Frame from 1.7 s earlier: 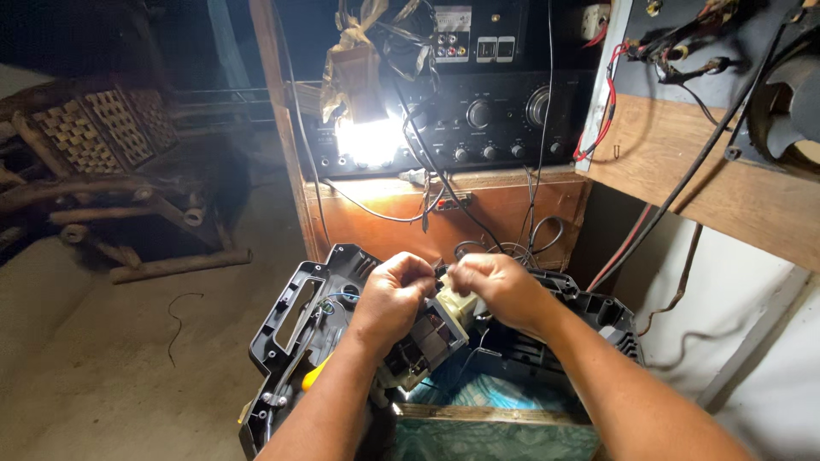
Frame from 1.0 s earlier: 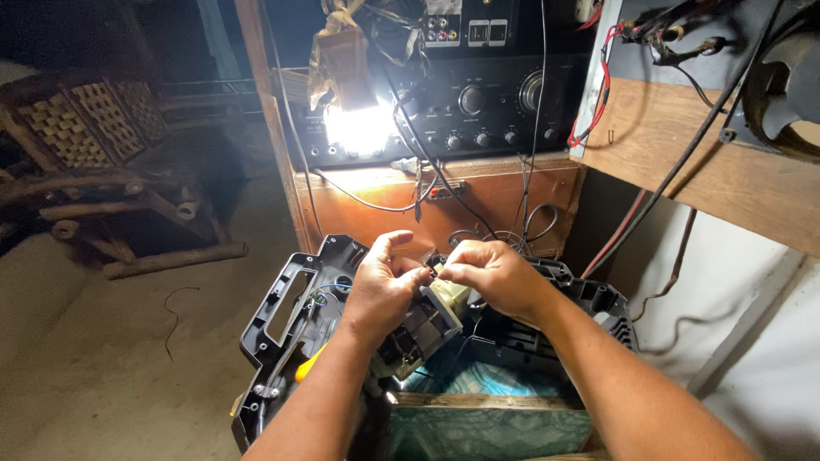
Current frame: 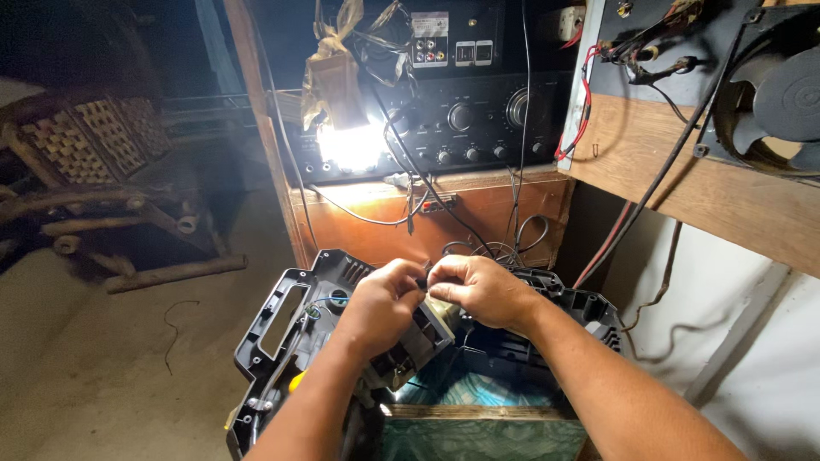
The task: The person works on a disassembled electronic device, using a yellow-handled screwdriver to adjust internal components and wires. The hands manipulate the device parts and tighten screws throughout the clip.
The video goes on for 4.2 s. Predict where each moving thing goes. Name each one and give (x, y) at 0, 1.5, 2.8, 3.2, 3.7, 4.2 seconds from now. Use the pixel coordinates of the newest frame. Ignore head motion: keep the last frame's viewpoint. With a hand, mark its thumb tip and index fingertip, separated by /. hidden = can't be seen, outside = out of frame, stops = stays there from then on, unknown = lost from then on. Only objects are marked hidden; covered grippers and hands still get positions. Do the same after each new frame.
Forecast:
black plastic housing half with handle: (300, 348) (300, 348) (321, 364) (327, 371) stops
thin wire with stripped end: (423, 284) (424, 283) (404, 284) stops
left hand: (423, 295)/(424, 278) (420, 288)/(426, 291) (304, 294)/(281, 270) (312, 329)/(291, 308) (321, 320)/(291, 290) (321, 297)/(330, 282)
right hand: (431, 294)/(432, 295) (429, 274)/(431, 288) (438, 274)/(437, 283) (438, 272)/(437, 282) (441, 275)/(439, 283) (452, 274)/(447, 280)

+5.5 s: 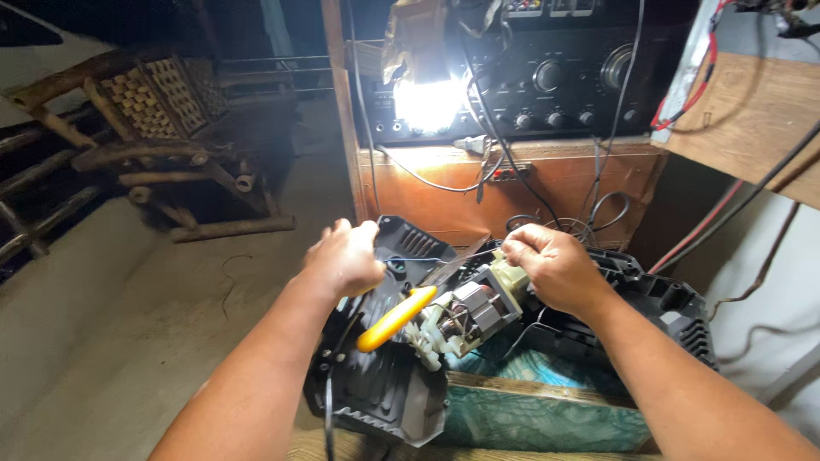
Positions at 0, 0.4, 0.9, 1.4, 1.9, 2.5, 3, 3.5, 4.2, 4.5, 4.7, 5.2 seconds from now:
thin wire with stripped end: (459, 259) (478, 253) (494, 250) (488, 235) (486, 245) (405, 213) (416, 238) (419, 264) (432, 262) stops
left hand: (376, 268)/(374, 232) (476, 256)/(485, 240) (470, 257)/(475, 255) (455, 243)/(463, 244) (449, 239)/(456, 240) (396, 219)/(401, 217) (411, 248)/(415, 249) (398, 258)/(399, 260) (349, 299)/(319, 239) (361, 295)/(331, 267) (354, 294)/(336, 266) (413, 302)/(416, 292)
right hand: (506, 246)/(499, 253) (501, 248)/(496, 260) (507, 241)/(506, 261) (529, 260)/(524, 256) (536, 302)/(528, 286) (480, 328)/(474, 268) (495, 319)/(480, 277) (493, 320)/(480, 265) (469, 331)/(472, 258) (439, 343)/(464, 267) (447, 337)/(463, 279) (487, 329)/(462, 268)

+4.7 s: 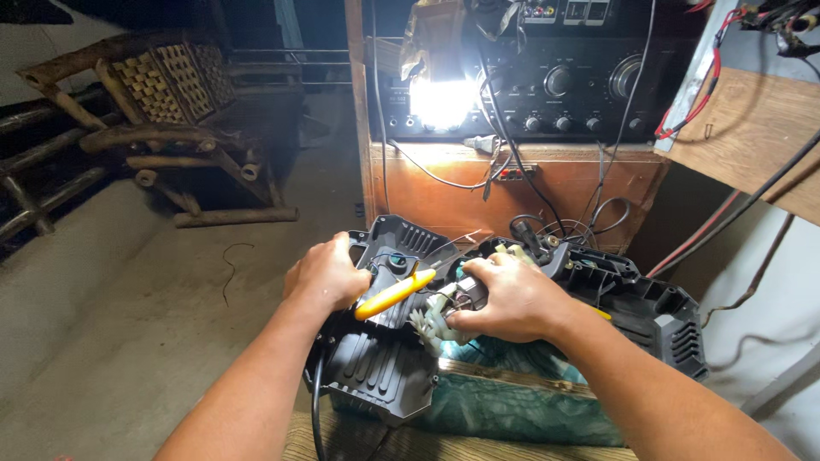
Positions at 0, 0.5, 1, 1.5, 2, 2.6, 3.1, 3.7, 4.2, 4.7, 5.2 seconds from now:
yellow-handled knife: (422, 279) (422, 279) (422, 279) (422, 279) (422, 279) (422, 279) (422, 279) (422, 279) (422, 279) (432, 279) (441, 263)
left hand: (362, 279)/(346, 252) (419, 289)/(423, 279) (445, 310)/(449, 295) (456, 318)/(474, 307) (456, 318)/(478, 302) (466, 324)/(455, 315) (456, 317)/(451, 313) (458, 323)/(456, 317) (442, 304)/(443, 295) (406, 300)/(392, 281) (407, 287)/(403, 273)
right hand: (451, 324)/(468, 270) (490, 318)/(468, 259) (496, 311)/(476, 260) (491, 313)/(477, 259) (493, 311)/(475, 259) (491, 310)/(474, 258) (484, 320)/(475, 255) (477, 323)/(470, 258) stops

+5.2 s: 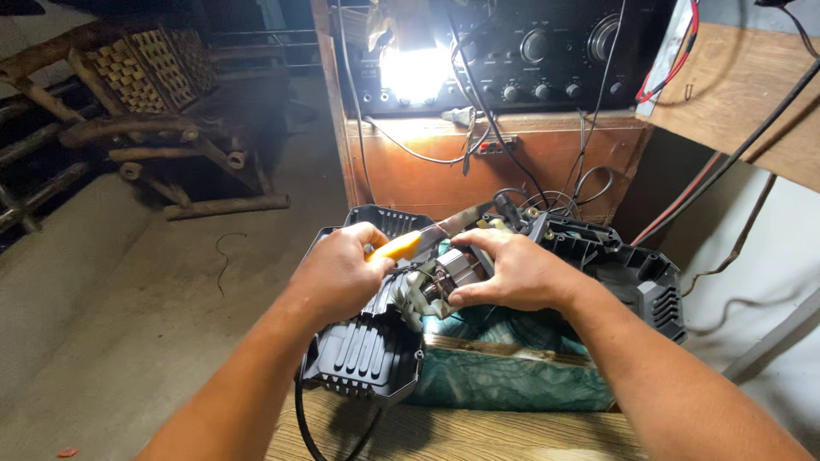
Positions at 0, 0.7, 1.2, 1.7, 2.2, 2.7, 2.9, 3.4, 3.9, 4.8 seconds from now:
yellow-handled knife: (416, 239) (394, 209) (388, 226) (398, 241) (400, 251) (400, 248) (400, 249) (384, 234) stops
yellow-handled screwdriver: hidden hidden hidden (551, 273) (550, 274) (570, 250) (596, 199) (529, 185) (410, 171) (401, 209)
left hand: (388, 266)/(384, 253) (361, 227)/(362, 209) (365, 239)/(366, 220) (361, 270)/(373, 245) (380, 279)/(374, 261) (376, 276)/(375, 257) (380, 276)/(376, 258) (432, 234)/(423, 182) (410, 186)/(405, 202) (401, 226)/(397, 245)
right hand: (456, 303)/(456, 243) (456, 295)/(456, 239) (475, 251)/(469, 213) (542, 183)/(530, 169) (551, 285)/(555, 251) (569, 255)/(579, 245) (605, 201)/(613, 195) (535, 180)/(538, 174) (527, 187)/(539, 190) (497, 214)/(509, 215)

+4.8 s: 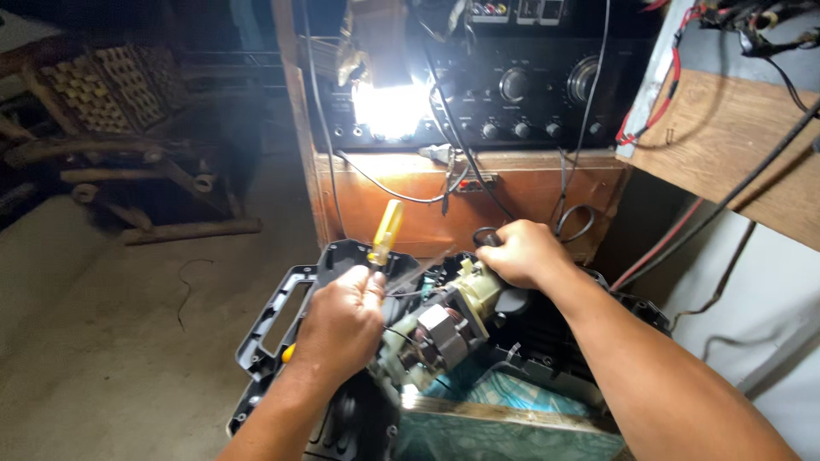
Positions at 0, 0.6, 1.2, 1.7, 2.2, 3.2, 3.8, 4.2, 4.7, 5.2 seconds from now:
electric motor and pump assembly: (451, 327) (458, 335) (454, 332) (450, 330) (452, 331) (439, 322) stops
yellow-handled screwdriver: (377, 260) (421, 258) (390, 257) (397, 258) (391, 257) (355, 264) (324, 240) (330, 251) (363, 265) (365, 266)
left hand: (378, 274)/(373, 295) (424, 279)/(433, 299) (389, 270)/(406, 285) (392, 268)/(406, 291) (385, 269)/(398, 289) (359, 273)/(372, 291) (341, 254)/(355, 267) (341, 257)/(364, 276) (395, 275)/(395, 289) (394, 278)/(391, 285)
right hand: (481, 255)/(493, 255) (515, 260)/(521, 246) (507, 258)/(518, 249) (501, 252)/(526, 239) (486, 247)/(529, 221) (481, 243)/(501, 228) (484, 246)/(499, 229) (488, 258)/(509, 228) (429, 345)/(435, 291) (413, 348)/(436, 287)

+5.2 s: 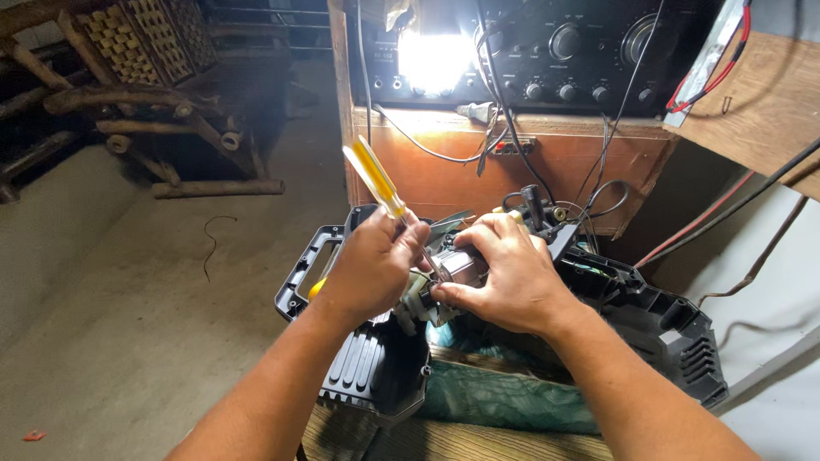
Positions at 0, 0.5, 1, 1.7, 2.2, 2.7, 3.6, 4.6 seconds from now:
yellow-handled screwdriver: (397, 210) (402, 205) (409, 208) (412, 198) (430, 194) (421, 201) (385, 197) (371, 225)
left hand: (422, 228)/(419, 235) (426, 229)/(421, 230) (430, 245)/(422, 238) (436, 235)/(428, 229) (443, 238)/(435, 228) (439, 243)/(432, 236) (422, 236)/(415, 234) (428, 253)/(425, 253)
right hand: (436, 298)/(462, 243) (442, 310)/(451, 238) (454, 311)/(455, 237) (453, 310)/(453, 236) (453, 309)/(454, 236) (450, 306)/(454, 236) (451, 305)/(454, 234) (459, 295)/(454, 240)

